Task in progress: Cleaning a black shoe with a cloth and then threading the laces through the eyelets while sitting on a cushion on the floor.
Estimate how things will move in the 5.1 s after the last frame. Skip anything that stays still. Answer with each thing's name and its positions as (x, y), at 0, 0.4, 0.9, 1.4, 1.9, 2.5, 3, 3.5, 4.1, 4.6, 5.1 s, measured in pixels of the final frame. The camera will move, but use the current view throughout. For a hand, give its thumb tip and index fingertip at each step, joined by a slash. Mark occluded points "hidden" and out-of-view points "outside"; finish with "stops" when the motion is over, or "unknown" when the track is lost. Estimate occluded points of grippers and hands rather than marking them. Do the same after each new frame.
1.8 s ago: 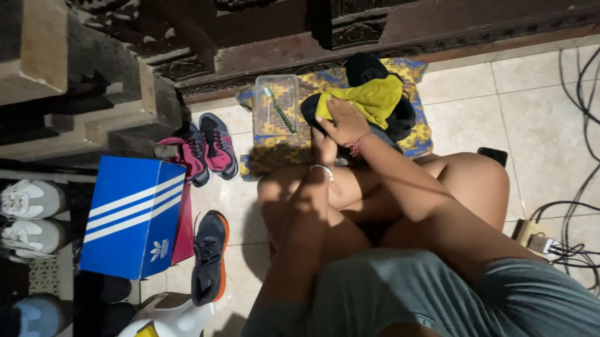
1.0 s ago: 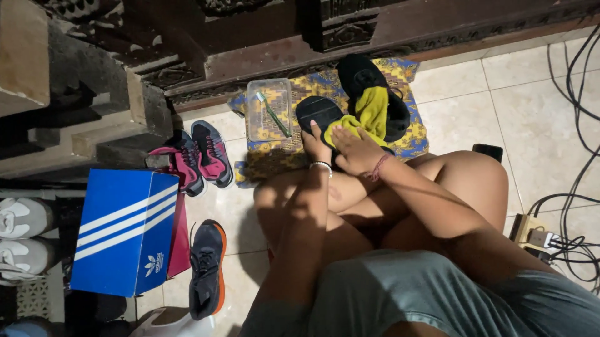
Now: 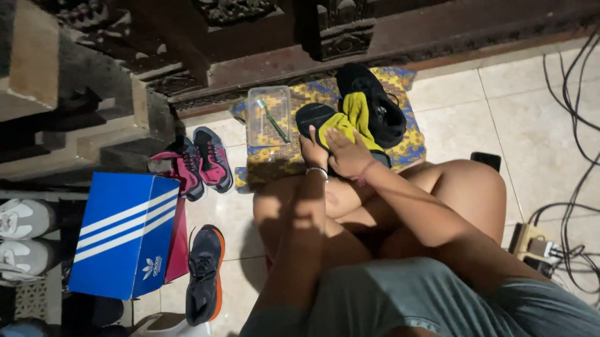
yellow and grey cloth: (352, 124) (351, 116) (352, 123) (338, 113) (348, 122) (339, 109) (350, 130) (341, 108) (348, 123) (344, 114) (348, 123)
left hand: (310, 127)/(310, 133) (317, 131)/(309, 135) (332, 121)/(305, 130) (315, 121)/(306, 130) (314, 121)/(307, 129) (316, 117)/(310, 127) (326, 121)/(306, 126) (321, 120)/(305, 126) (321, 124)/(306, 127) stops
right hand: (332, 156)/(325, 136) (325, 138)/(327, 125) (347, 150)/(346, 150) (319, 133)/(320, 117) (341, 156)/(342, 145) (321, 131)/(321, 116) (341, 171)/(343, 154) (327, 130)/(324, 114) (335, 154)/(338, 143) (331, 139)/(329, 124) (333, 159)/(336, 138)

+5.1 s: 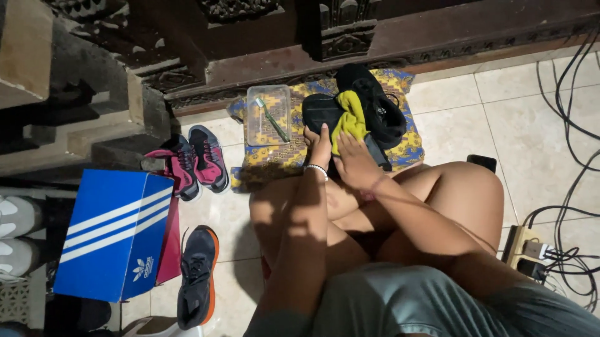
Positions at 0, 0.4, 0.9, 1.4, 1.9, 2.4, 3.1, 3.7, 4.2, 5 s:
yellow and grey cloth: (351, 124) (348, 113) (349, 116) (348, 119) (345, 108) (354, 128) (348, 121) (345, 114) (353, 126) (347, 121)
right hand: (334, 159)/(338, 138) (331, 143)/(333, 122) (329, 146)/(330, 126) (337, 154)/(335, 139) (329, 138)/(327, 117) (344, 173)/(347, 158) (335, 157)/(335, 144) (330, 141)/(328, 126) (348, 169)/(350, 164) (339, 151)/(336, 136)

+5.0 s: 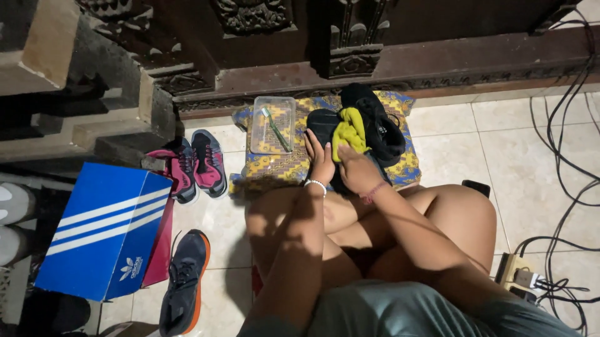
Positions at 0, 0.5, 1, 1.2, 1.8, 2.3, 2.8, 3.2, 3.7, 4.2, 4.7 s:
yellow and grey cloth: (350, 135) (349, 133) (356, 144) (355, 145) (347, 137) (349, 138) (350, 137) (371, 157) (440, 157) (376, 160) (346, 145)
left hand: (326, 143)/(308, 128) (325, 142)/(308, 127) (327, 143)/(309, 129) (325, 142)/(307, 128) (308, 132)/(306, 127) (309, 133)/(307, 125) (312, 134)/(307, 128) (325, 138)/(308, 130) (333, 140)/(306, 129) (334, 144)/(308, 128) (329, 139)/(307, 127)
right hand: (340, 163)/(337, 149) (335, 162)/(334, 146) (346, 184)/(350, 178) (343, 188)/(346, 178) (332, 165)/(329, 157) (332, 169)/(328, 156) (337, 161)/(340, 161) (373, 161)/(366, 165) (488, 143)/(482, 147) (331, 163)/(336, 142) (326, 141)/(334, 118)

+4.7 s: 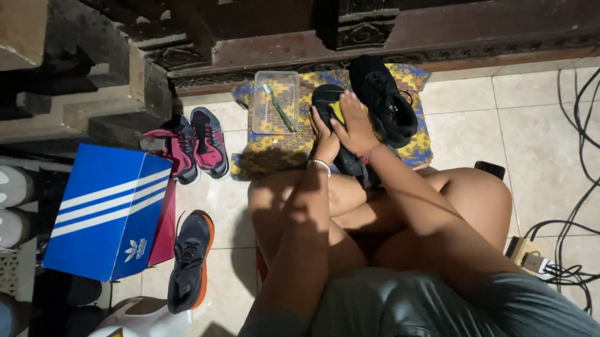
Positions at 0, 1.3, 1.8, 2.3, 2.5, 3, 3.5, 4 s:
black sneaker: (338, 128) (375, 154) (356, 134) (375, 142) (349, 122) (374, 141) (369, 146) (368, 146)
yellow and grey cloth: (354, 126) (428, 82) (377, 136) (392, 101) (371, 116) (393, 102) (395, 104) (391, 94)
left hand: (336, 119)/(313, 106) (374, 150)/(364, 141) (359, 102)/(365, 109) (371, 110)/(358, 106) (346, 95)/(333, 100) (373, 129)/(359, 112) (371, 130)/(361, 115) (363, 136)/(356, 134)
right hand: (333, 121)/(342, 96) (413, 86)/(405, 82) (369, 164)/(373, 167) (366, 103)/(370, 115) (361, 139)/(364, 145) (368, 104)/(371, 89) (380, 112)/(381, 97) (399, 95)/(388, 82)

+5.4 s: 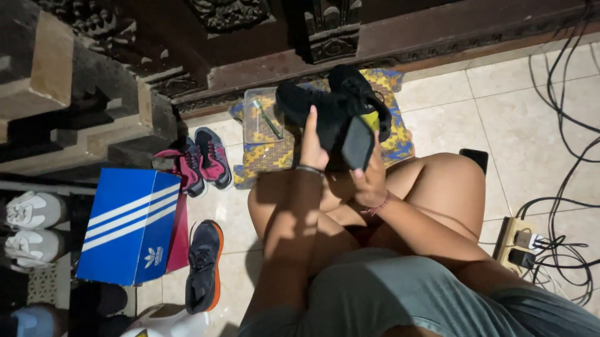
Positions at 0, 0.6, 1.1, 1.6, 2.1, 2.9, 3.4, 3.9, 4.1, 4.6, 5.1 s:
black sneaker: (322, 118) (313, 116) (323, 121) (340, 135) (337, 129) (328, 136) (325, 137) (324, 141) (323, 138) (322, 144) (317, 134)
yellow and grey cloth: (361, 139) (345, 107) (359, 153) (367, 131) (369, 145) (355, 144) (329, 121) (333, 124) (333, 129) (329, 128) (351, 126)
left hand: (317, 101)/(324, 104) (324, 113)/(323, 117) (319, 107)/(330, 110) (337, 123)/(319, 107) (329, 132)/(319, 116) (319, 141)/(307, 112) (340, 146)/(310, 93) (340, 146)/(320, 91) (337, 149)/(319, 93) (337, 150)/(322, 98) (329, 147)/(312, 98)
right hand: (355, 169)/(345, 146) (348, 99)/(343, 89) (366, 115)/(354, 120) (373, 95)/(358, 97) (377, 127)/(374, 127) (357, 115)/(354, 119) (330, 122)/(326, 121) (322, 122)/(314, 114) (315, 139)/(307, 137) (325, 136)/(319, 133) (333, 141)/(324, 144)

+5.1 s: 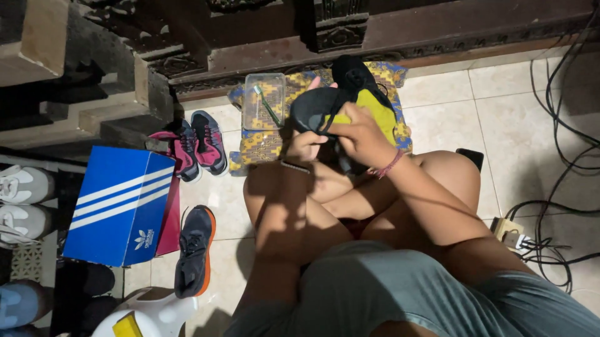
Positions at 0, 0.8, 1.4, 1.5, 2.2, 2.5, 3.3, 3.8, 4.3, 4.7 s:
black sneaker: (322, 122) (322, 130) (321, 128) (319, 127) (317, 129) (310, 128) (317, 121) (317, 127) (305, 119) (328, 141)
yellow and grey cloth: (356, 116) (347, 132) (350, 127) (350, 130) (329, 117) (329, 125) (346, 141) (347, 124) (350, 111) (336, 100)
left hand: (333, 136)/(319, 84) (324, 145)/(322, 122) (296, 104)/(314, 98) (291, 107)/(308, 100) (297, 108)/(306, 108) (279, 101)/(285, 96) (332, 124)/(324, 121) (314, 123)/(334, 125) (305, 95)/(311, 95) (318, 115)/(326, 118)
right hand: (338, 130)/(328, 133) (342, 123)/(333, 122) (337, 135)/(355, 102) (339, 141)/(355, 110) (311, 134)/(307, 116) (348, 139)/(336, 128) (339, 112)/(336, 105) (346, 112)/(351, 99) (349, 128)/(358, 104) (323, 121)/(336, 99)

